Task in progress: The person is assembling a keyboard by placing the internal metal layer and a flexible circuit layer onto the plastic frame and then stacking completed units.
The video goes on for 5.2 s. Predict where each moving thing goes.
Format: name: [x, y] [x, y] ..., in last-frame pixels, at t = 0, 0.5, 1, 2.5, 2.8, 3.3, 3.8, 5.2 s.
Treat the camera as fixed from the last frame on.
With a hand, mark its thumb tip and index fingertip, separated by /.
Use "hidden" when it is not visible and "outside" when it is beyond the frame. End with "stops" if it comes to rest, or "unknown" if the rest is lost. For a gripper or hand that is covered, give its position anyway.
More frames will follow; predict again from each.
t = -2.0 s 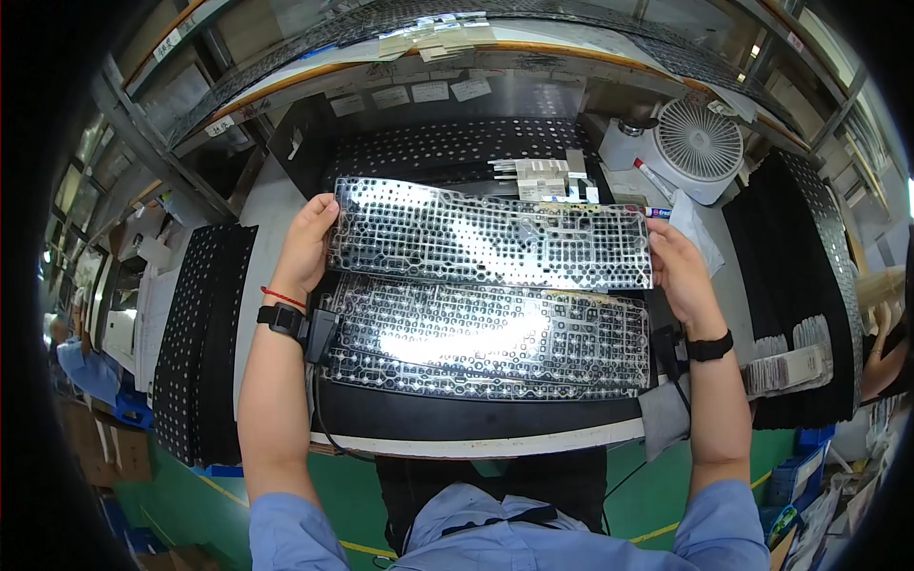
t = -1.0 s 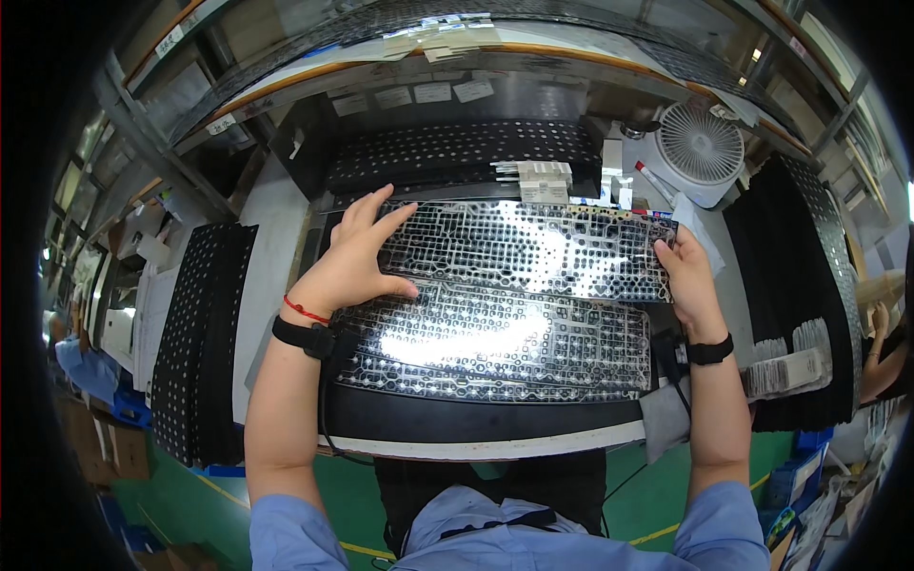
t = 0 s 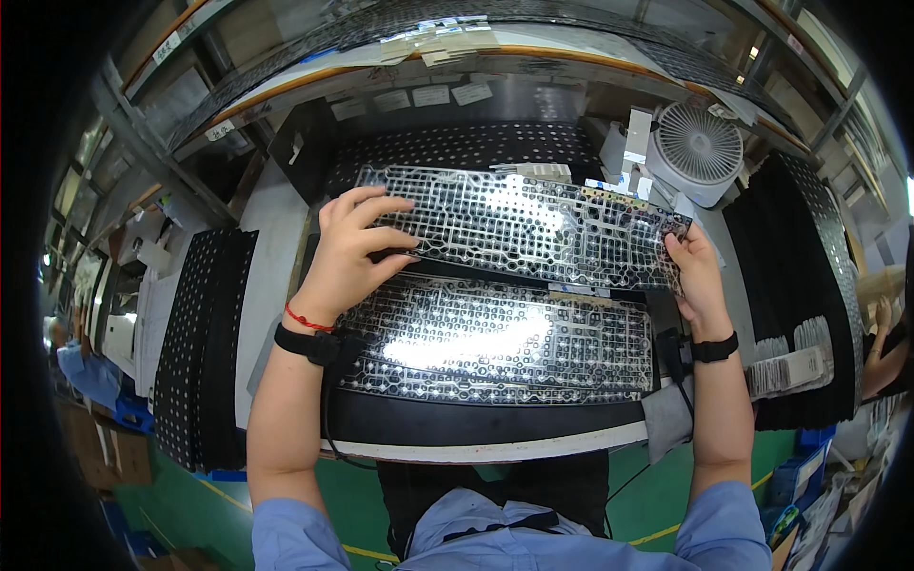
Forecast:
keyboard circuit sheet with black backing: [524, 230] [525, 215] [517, 227] [519, 231] [502, 232] [502, 237] [500, 223] [462, 147]
keyboard circuit sheet with black backing: [490, 337] [490, 337] [490, 337] [490, 337] [490, 337] [490, 337] [490, 337] [502, 274]
left hand: [402, 259]/[409, 244] [397, 317]/[385, 326] [413, 284]/[424, 220] [349, 215]/[361, 223] [338, 209]/[344, 214] [315, 195]/[333, 208] [337, 211]/[345, 209] [349, 215]/[365, 229]
right hand: [667, 234]/[658, 219] [672, 230]/[664, 217] [668, 234]/[659, 219] [668, 230]/[656, 221] [669, 225]/[655, 229] [686, 224]/[676, 230] [661, 240]/[661, 224] [644, 257]/[641, 259]

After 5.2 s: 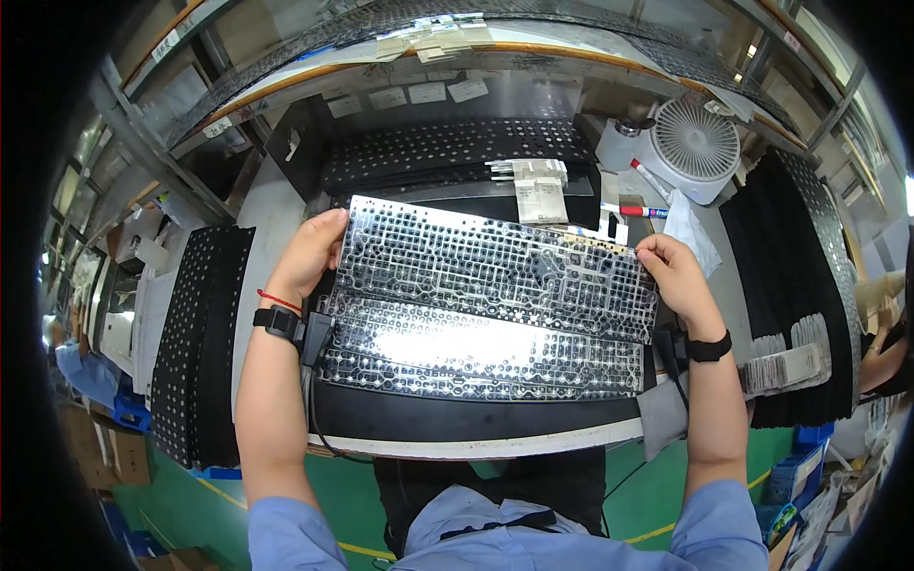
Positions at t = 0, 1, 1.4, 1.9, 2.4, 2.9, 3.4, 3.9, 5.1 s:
keyboard circuit sheet with black backing: [497, 270] [504, 219] [502, 246] [498, 224] [458, 145] stops
keyboard circuit sheet with black backing: [480, 340] [480, 340] [480, 340] [480, 340] [480, 340] [494, 315] [509, 265] [501, 223] [502, 229]
left hand: [345, 211]/[360, 225] [330, 204]/[338, 215] [317, 197]/[335, 205] [339, 210]/[345, 210] [317, 201]/[325, 191] [329, 206]/[345, 204] [353, 223]/[358, 232] [332, 205]/[339, 217] [340, 214]/[348, 209]
right hand: [639, 254]/[636, 256] [669, 225]/[658, 234] [680, 222]/[667, 224] [658, 235]/[658, 224] [619, 336]/[610, 273] [626, 281]/[622, 270] [647, 243]/[645, 243] [663, 227]/[654, 235] [661, 233]/[660, 220]

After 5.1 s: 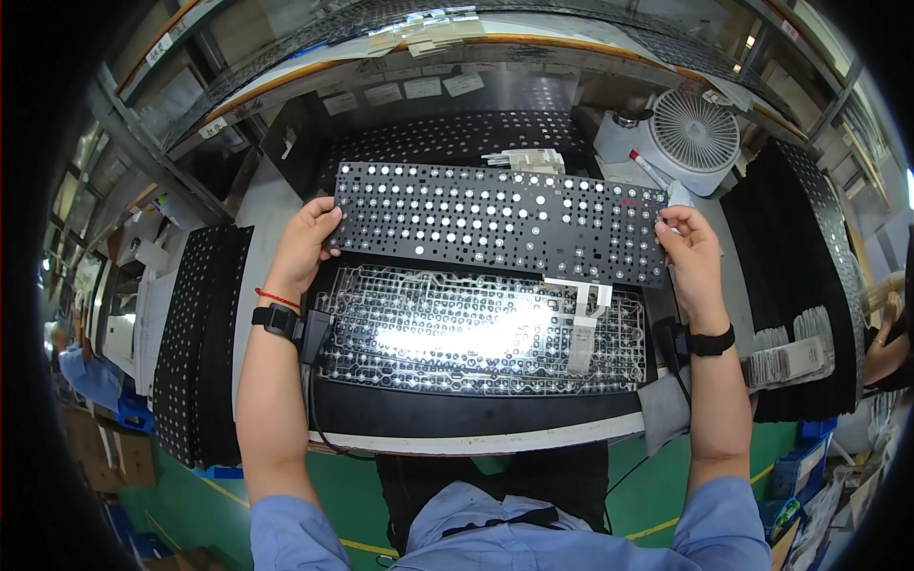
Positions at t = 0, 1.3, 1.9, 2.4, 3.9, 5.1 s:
keyboard circuit sheet with black backing: [500, 223] [455, 141] [455, 141] [455, 141] hidden hidden
keyboard circuit sheet with black backing: [483, 328] [501, 291] [491, 221] [486, 234] [453, 138] [453, 138]
left hand: [338, 211]/[346, 205] [336, 205]/[357, 211] [335, 205]/[343, 213] [335, 207]/[345, 211] [302, 196]/[314, 190] [320, 199]/[334, 198]
right hand: [660, 225]/[660, 212] [638, 249]/[636, 251] [658, 223]/[649, 233] [654, 226]/[645, 228] [638, 242]/[635, 236] [618, 298]/[613, 271]

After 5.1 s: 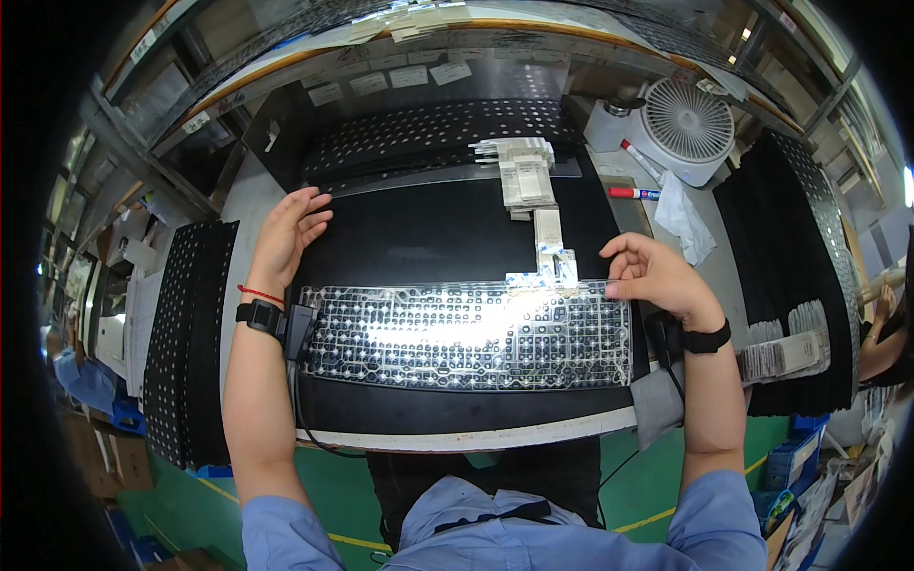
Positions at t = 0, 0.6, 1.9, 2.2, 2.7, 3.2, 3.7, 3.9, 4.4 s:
keyboard circuit sheet with black backing: [468, 334] [485, 308] [474, 186] [471, 186] [480, 244] [470, 187] [438, 128] stops
keyboard circuit sheet with black backing: hidden hidden [481, 315] [481, 315] [481, 315] [481, 315] [480, 314] [487, 297] [477, 240]
left hand: [303, 193]/[318, 190] [310, 196]/[325, 195] [310, 195]/[318, 201] [286, 183]/[309, 197] [325, 199]/[338, 206] [302, 194]/[312, 196] [297, 190]/[313, 186] [303, 193]/[321, 192] [325, 200]/[334, 208]
right hand: [608, 290]/[604, 263] [622, 249]/[618, 248] [645, 220]/[641, 219] [650, 217]/[643, 217] [633, 230]/[630, 214] [649, 212]/[629, 216] [616, 269]/[611, 256] [624, 248]/[621, 249] [639, 224]/[632, 227]

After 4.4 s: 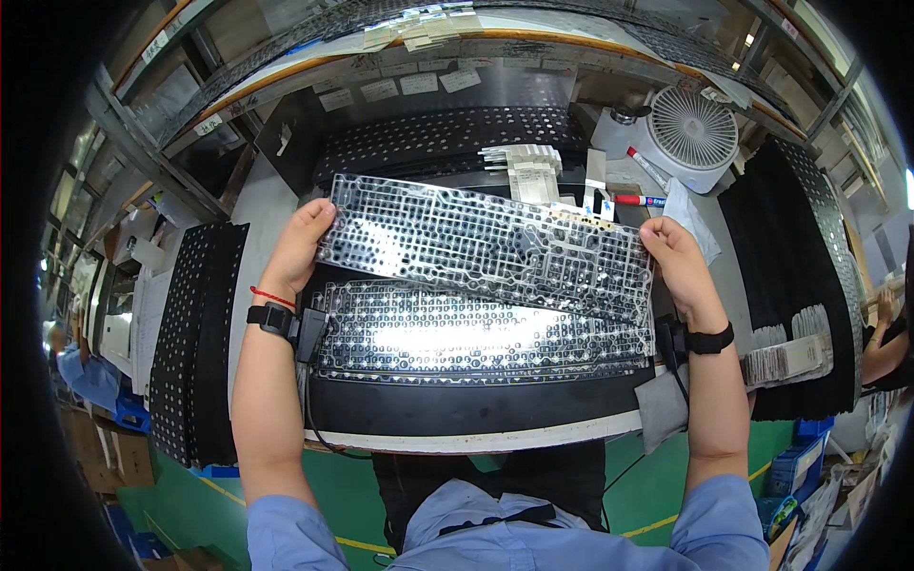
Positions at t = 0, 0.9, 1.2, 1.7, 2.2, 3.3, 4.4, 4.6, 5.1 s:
keyboard circuit sheet with black backing: [486, 246] [484, 203] [492, 207] [488, 226] [453, 144] [448, 131] stops
keyboard circuit sheet with black backing: [486, 330] [486, 330] [486, 330] [486, 330] [486, 330] [483, 223] [484, 206] [487, 191] [485, 228]
left hand: [335, 205]/[344, 212] [313, 197]/[323, 200] [306, 189]/[321, 195] [328, 204]/[334, 207] [297, 196]/[308, 189] [320, 199]/[332, 206] [312, 197]/[321, 204] [299, 190]/[310, 197] [325, 206]/[332, 206]
right hand: [644, 230]/[637, 233] [649, 222]/[641, 231] [664, 213]/[653, 219] [646, 230]/[645, 212] [631, 246]/[630, 216] [638, 230]/[633, 236] [645, 226]/[641, 234] [653, 218]/[648, 225] [642, 235]/[642, 202]

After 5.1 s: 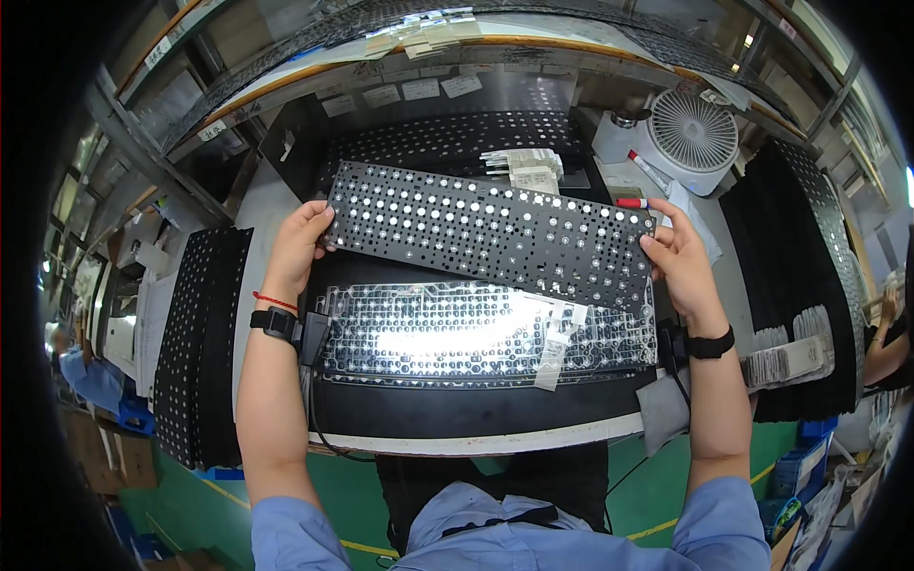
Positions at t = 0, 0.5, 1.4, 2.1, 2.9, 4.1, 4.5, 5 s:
keyboard circuit sheet with black backing: [488, 233] [483, 224] [450, 142] [450, 142] [450, 142] hidden hidden hidden
keyboard circuit sheet with black backing: [490, 330] [490, 330] [492, 264] [483, 223] [488, 232] [450, 142] stops
keyboard circuit sheet with black backing: hidden hidden [488, 334] [488, 334] [488, 334] [492, 313] [497, 308] [503, 273]
left hand: [330, 210]/[338, 210] [320, 209]/[323, 211] [332, 208]/[352, 214] [319, 200]/[328, 206] [331, 213]/[337, 212] [323, 206]/[337, 203] [325, 207]/[340, 204] [349, 228]/[361, 221]
right hand: [643, 238]/[644, 206] [638, 240]/[639, 212] [635, 248]/[632, 249] [643, 233]/[639, 240] [640, 243]/[646, 234] [632, 257]/[629, 254] [634, 257]/[629, 246] [647, 237]/[640, 229]

